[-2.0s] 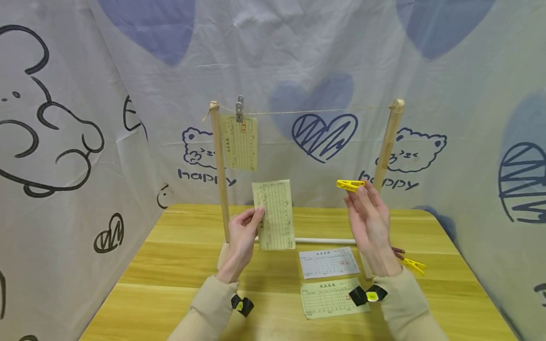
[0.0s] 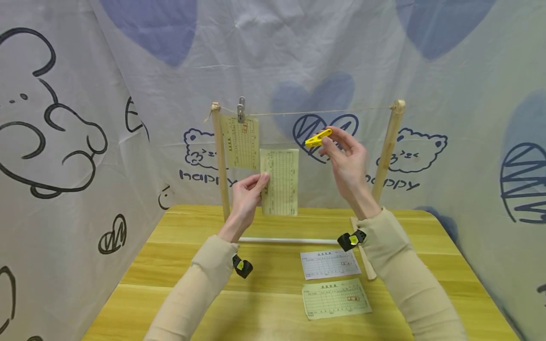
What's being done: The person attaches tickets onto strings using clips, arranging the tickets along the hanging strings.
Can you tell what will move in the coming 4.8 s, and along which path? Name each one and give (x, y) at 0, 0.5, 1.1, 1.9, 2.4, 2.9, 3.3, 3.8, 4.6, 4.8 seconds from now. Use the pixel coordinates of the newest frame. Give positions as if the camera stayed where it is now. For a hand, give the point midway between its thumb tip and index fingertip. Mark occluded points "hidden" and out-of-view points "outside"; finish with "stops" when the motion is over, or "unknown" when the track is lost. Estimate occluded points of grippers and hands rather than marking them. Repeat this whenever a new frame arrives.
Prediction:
pale yellow paper ticket: (280, 182) (281, 174) (280, 166) (281, 159) (281, 158) (280, 154) stops
yellow plastic clothespin: (318, 138) (311, 127) (303, 116) (293, 106) (288, 105) (284, 107) (281, 109) stops
left hand: (268, 175) (268, 167) (268, 159) (268, 153) (268, 151) (267, 148) stops
right hand: (320, 135) (312, 124) (302, 113) (291, 102) (287, 98) (281, 98) (277, 101) (275, 103) stops

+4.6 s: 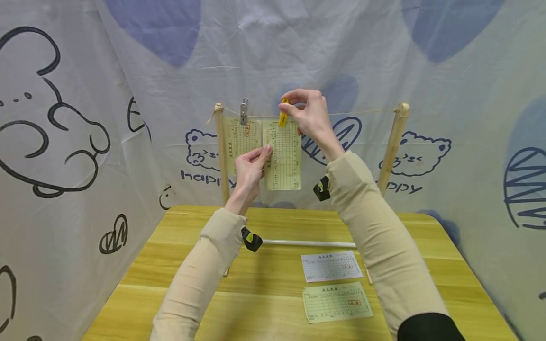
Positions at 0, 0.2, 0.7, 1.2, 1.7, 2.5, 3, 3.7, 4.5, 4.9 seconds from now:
left hand: (269, 147) (269, 148) (269, 148) (269, 148) (268, 147) (267, 150) (265, 149) (263, 152) (284, 229) (317, 276)
right hand: (278, 106) (278, 107) (278, 107) (278, 109) (277, 110) (280, 111) (279, 111) (283, 109) (363, 224) (375, 250)

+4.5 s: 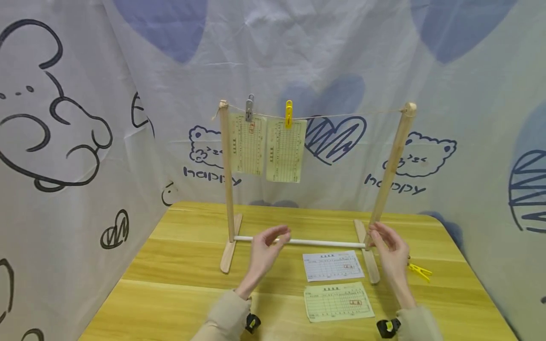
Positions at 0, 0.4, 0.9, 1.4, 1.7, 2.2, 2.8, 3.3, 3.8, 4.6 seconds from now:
pale yellow ticket with red stamp: (339, 302) (339, 302) (333, 302) (286, 299) (285, 299) (274, 296) (267, 296) stops
left hand: (287, 228) (320, 275) (303, 287) (267, 280) (288, 281) (280, 282) (272, 280) (274, 279) stops
right hand: (367, 224) (378, 251) (377, 259) (376, 260) (376, 260) (375, 260) (375, 260) (374, 260) (375, 259) (409, 266)

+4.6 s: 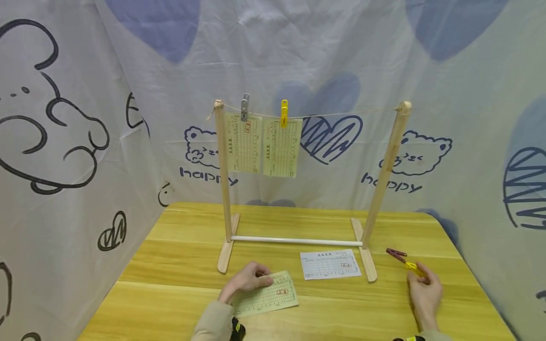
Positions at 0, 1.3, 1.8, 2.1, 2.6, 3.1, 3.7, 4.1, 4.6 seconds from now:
pale yellow ticket with red stamp: (265, 295) (265, 295) (265, 294) (265, 294) (265, 294) (266, 294) (267, 291) (268, 287) (270, 276)
yellow plastic clothespin: (415, 268) (405, 274) (403, 274) (403, 274) (400, 270) (394, 264) (395, 259) (395, 258) (392, 254)
left hand: (271, 275) (271, 275) (271, 275) (271, 275) (271, 275) (272, 274) (272, 270) (272, 267) (270, 256)
right hand: (405, 264) (399, 269) (396, 269) (395, 270) (393, 267) (393, 259) (396, 253) (396, 251) (395, 245)

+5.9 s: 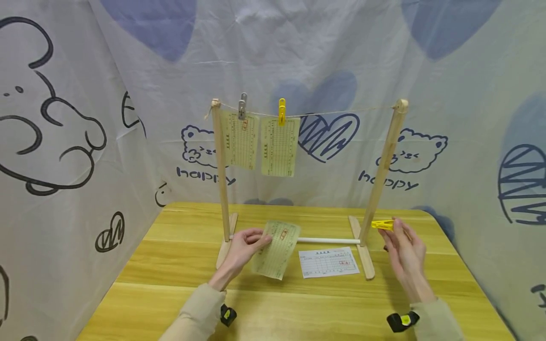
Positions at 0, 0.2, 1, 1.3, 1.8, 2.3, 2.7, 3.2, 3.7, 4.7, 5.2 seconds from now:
pale yellow ticket with red stamp: (276, 250) (279, 247) (291, 235) (295, 229) (301, 219) (305, 207) (308, 199) (311, 192) (313, 183) (317, 168) (318, 163)
yellow plastic clothespin: (383, 224) (382, 220) (378, 200) (374, 192) (371, 180) (363, 165) (354, 153) (346, 144) (343, 138) (340, 122) (336, 113)
left hand: (268, 233) (271, 230) (280, 220) (284, 215) (288, 206) (290, 195) (293, 187) (295, 178) (297, 170) (301, 156) (302, 151)
right hand: (386, 217) (384, 213) (381, 191) (378, 184) (372, 172) (365, 158) (357, 146) (349, 135) (344, 128) (340, 112) (336, 103)

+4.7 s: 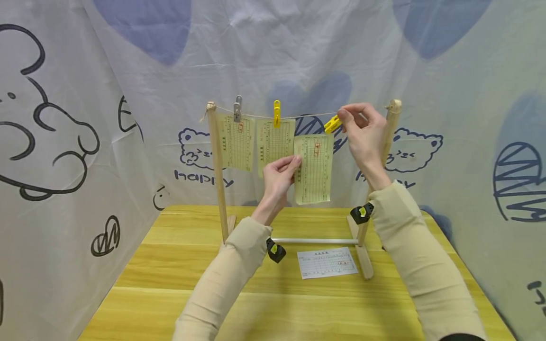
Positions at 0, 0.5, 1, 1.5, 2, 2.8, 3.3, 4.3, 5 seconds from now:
pale yellow ticket with red stamp: (313, 169) (314, 163) (315, 159) (315, 157) stops
yellow plastic clothespin: (334, 122) (331, 114) (326, 107) (323, 106) (320, 109) (319, 113) stops
left hand: (297, 157) (298, 152) (298, 147) stops
right hand: (334, 113) (330, 104) (322, 97) (318, 95) (314, 97) (312, 103) stops

